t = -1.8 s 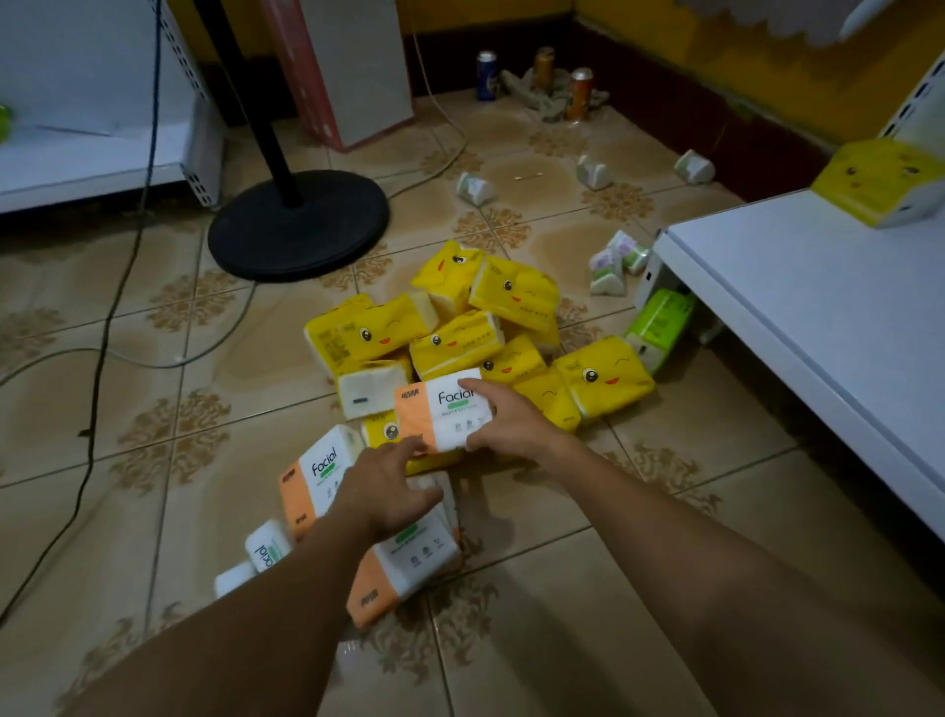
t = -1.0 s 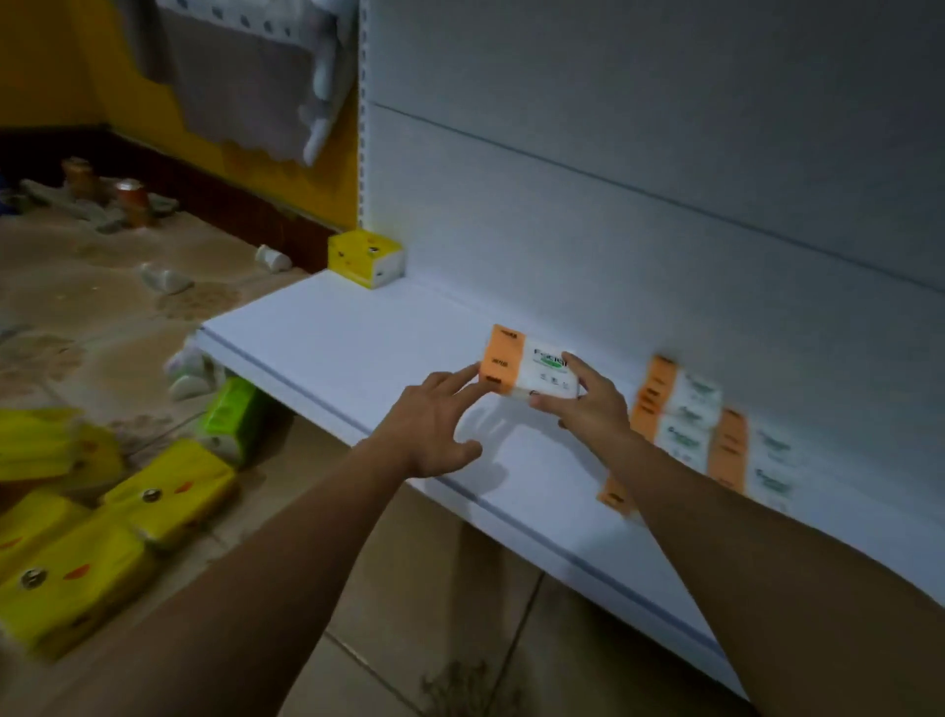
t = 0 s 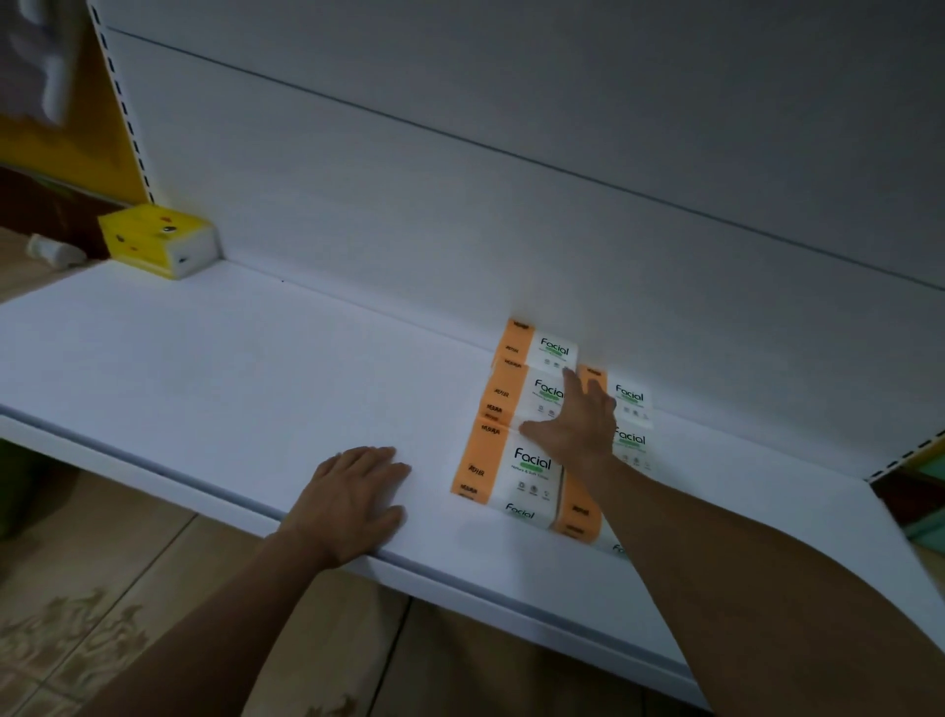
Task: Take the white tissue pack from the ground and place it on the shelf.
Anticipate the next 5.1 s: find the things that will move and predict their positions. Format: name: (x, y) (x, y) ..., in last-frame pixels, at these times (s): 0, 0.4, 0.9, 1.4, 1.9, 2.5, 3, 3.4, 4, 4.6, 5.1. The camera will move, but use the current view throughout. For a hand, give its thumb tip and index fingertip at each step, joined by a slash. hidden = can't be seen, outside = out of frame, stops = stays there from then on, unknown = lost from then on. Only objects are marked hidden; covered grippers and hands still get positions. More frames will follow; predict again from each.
white and orange tissue pack: outside outside outside outside outside (455, 440) (516, 451) stops
left hand: (401, 507)/(410, 451) outside unknown
right hand: (522, 423)/(566, 373) (251, 402)/(296, 322) outside outside outside (438, 478)/(492, 404) (500, 474)/(557, 429) (399, 399)/(460, 327) outside outside outside

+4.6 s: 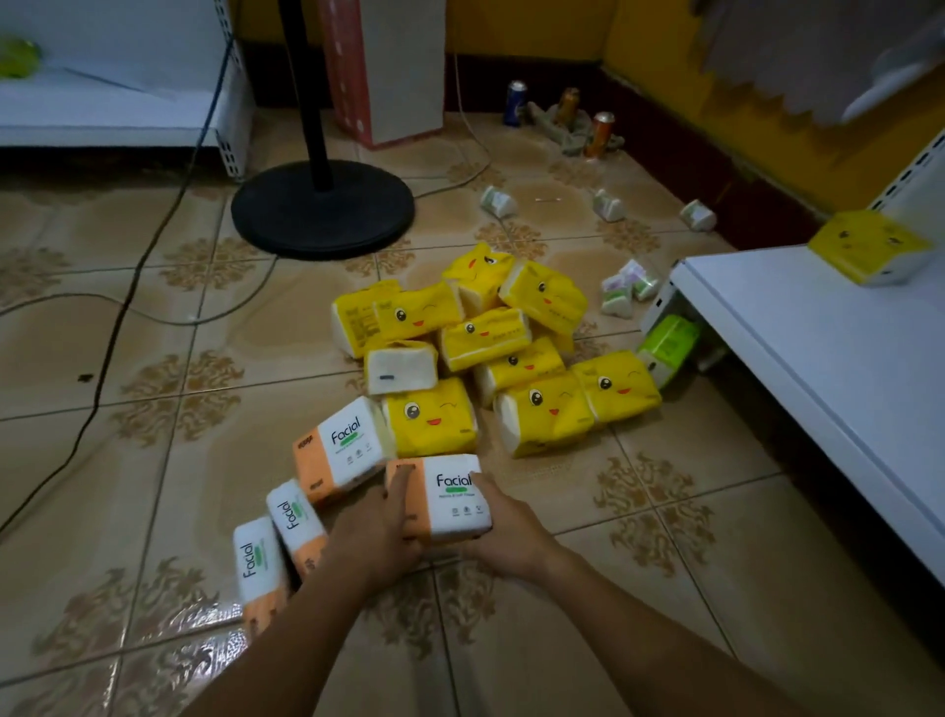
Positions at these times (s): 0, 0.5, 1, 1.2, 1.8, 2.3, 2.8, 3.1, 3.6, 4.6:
white and orange tissue pack: (439, 497) (837, 350) outside outside outside hidden hidden hidden hidden hidden
white and orange tissue pack: (341, 448) (341, 448) (341, 448) (341, 448) (341, 448) (341, 448) (341, 448) (341, 448) (341, 445) (802, 315)
left hand: (430, 530)/(402, 448) (710, 376)/(701, 314) outside outside outside outside (707, 395)/(676, 361) (370, 443)/(360, 424) (341, 483)/(302, 438) (753, 339)/(753, 293)
right hand: (443, 546)/(473, 468) (768, 374)/(791, 328) outside outside outside outside (930, 353)/outside (553, 372)/(546, 307) (399, 478)/(384, 415) (852, 355)/(861, 304)

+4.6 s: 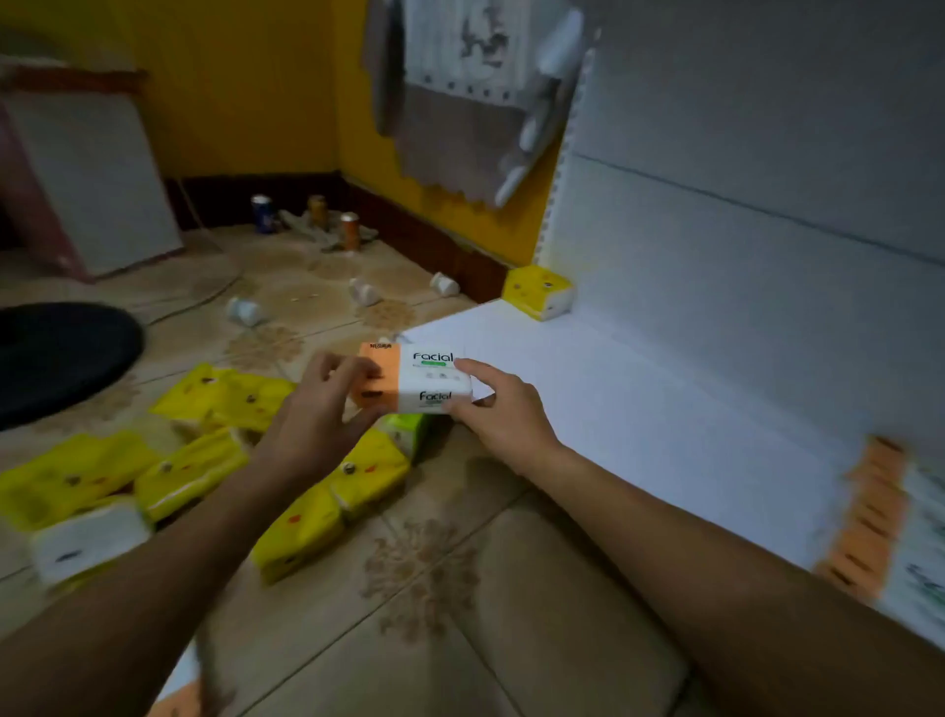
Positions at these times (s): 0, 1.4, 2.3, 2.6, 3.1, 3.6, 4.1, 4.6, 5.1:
white and orange tissue pack: (415, 378) outside stops
white and orange tissue pack: outside outside outside outside outside outside (38, 502) (547, 389) outside
left hand: (380, 410)/(373, 371) (804, 532)/(776, 510) outside outside outside outside outside/(9, 496) (507, 437)/(513, 393) outside/(936, 538)
right hand: (447, 402)/(452, 358) outside (103, 660)/(111, 579) outside/(21, 696) outside/(3, 697) (11, 686)/(39, 661) (135, 546)/(140, 502) (559, 422)/(580, 392) outside

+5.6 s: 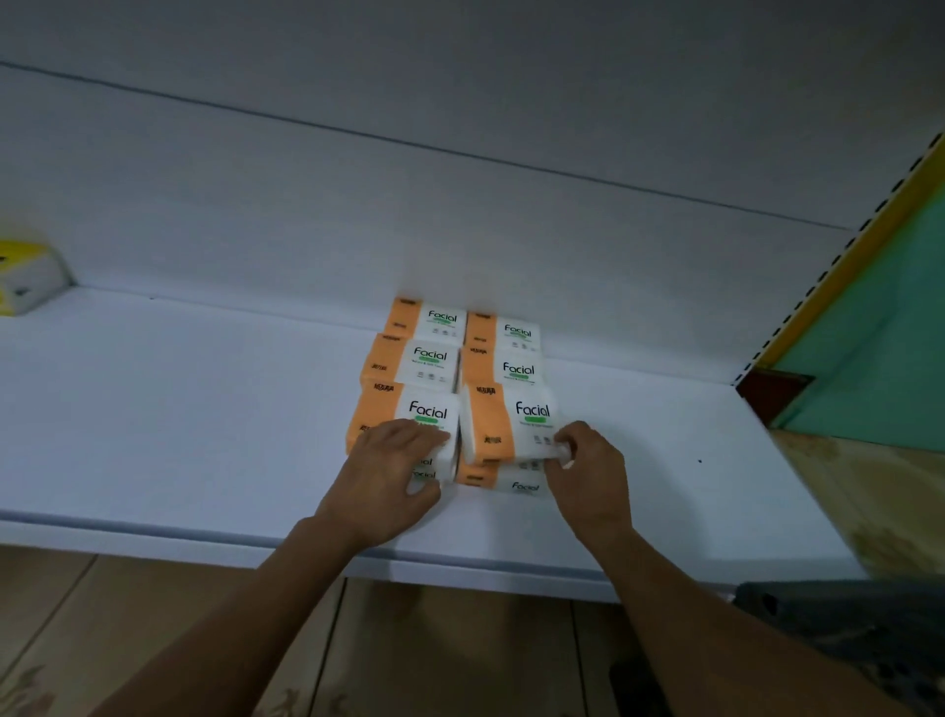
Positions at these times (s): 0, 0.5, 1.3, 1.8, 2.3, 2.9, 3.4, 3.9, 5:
white and orange tissue pack: (509, 421) (499, 430) (485, 432) stops
white and orange tissue pack: outside outside outside outside outside outside outside (118, 709) (442, 329)
left hand: (443, 483)/(442, 440) (411, 501)/(423, 466) (208, 501)/(203, 443) unknown
right hand: (550, 457)/(554, 440) (533, 460)/(541, 443) (294, 464)/(279, 393) outside outside outside outside (182, 641)/(186, 643) (466, 347)/(476, 327)

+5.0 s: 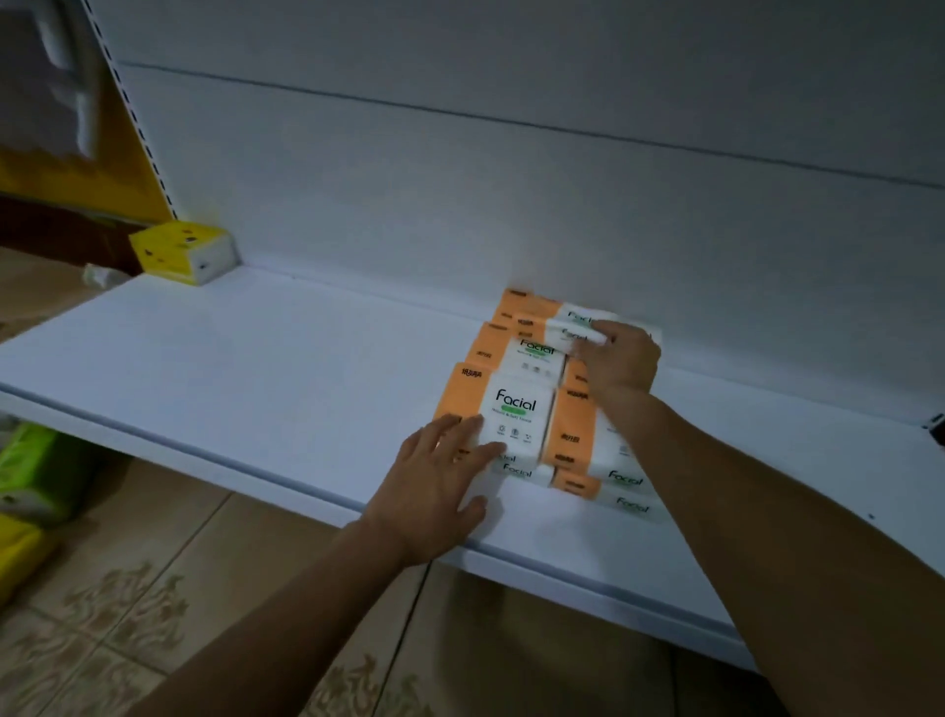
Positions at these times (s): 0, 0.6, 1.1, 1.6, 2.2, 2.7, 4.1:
white and orange tissue pack: outside outside outside outside (241, 423) (409, 321) hidden
white and orange tissue pack: (554, 321) (528, 307) stops
left hand: (484, 502)/(487, 459) (315, 597)/(329, 532) outside outside (172, 414)/(164, 412) (393, 359)/(345, 300) outside
right hand: (578, 342)/(591, 322) (386, 344)/(373, 290) outside outside/(101, 714) (239, 464)/(254, 425) (432, 340)/(439, 299) (193, 320)/(195, 282)

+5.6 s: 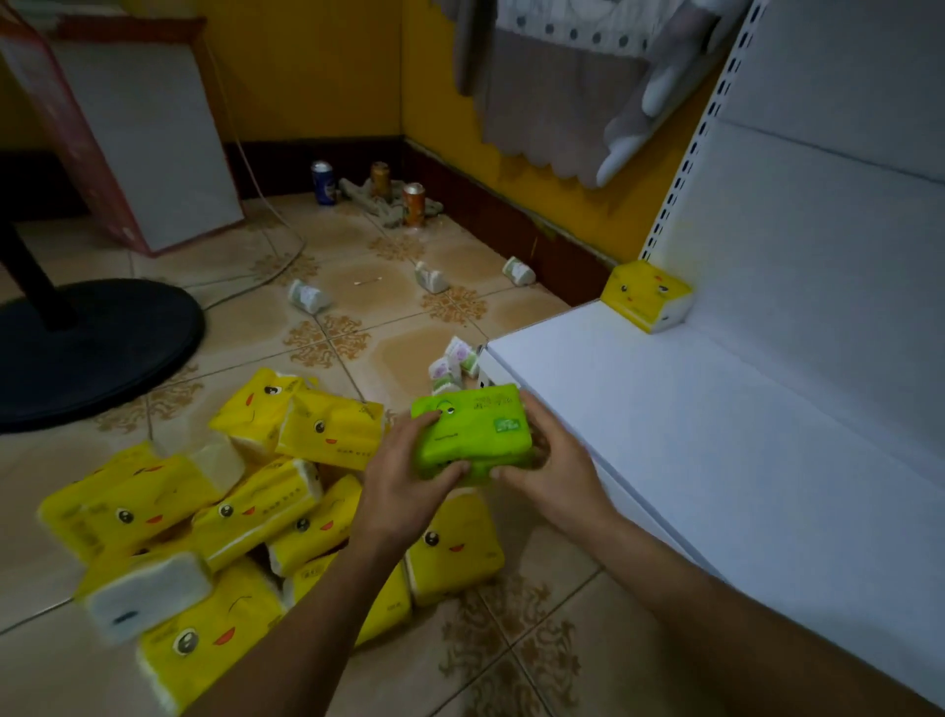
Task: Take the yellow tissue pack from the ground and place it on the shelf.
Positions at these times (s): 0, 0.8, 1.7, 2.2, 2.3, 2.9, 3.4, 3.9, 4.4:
green tissue pack: (472, 430) outside hidden hidden hidden hidden hidden hidden hidden
left hand: (464, 463)/(437, 408) outside unknown
right hand: (490, 468)/(513, 382) outside unknown

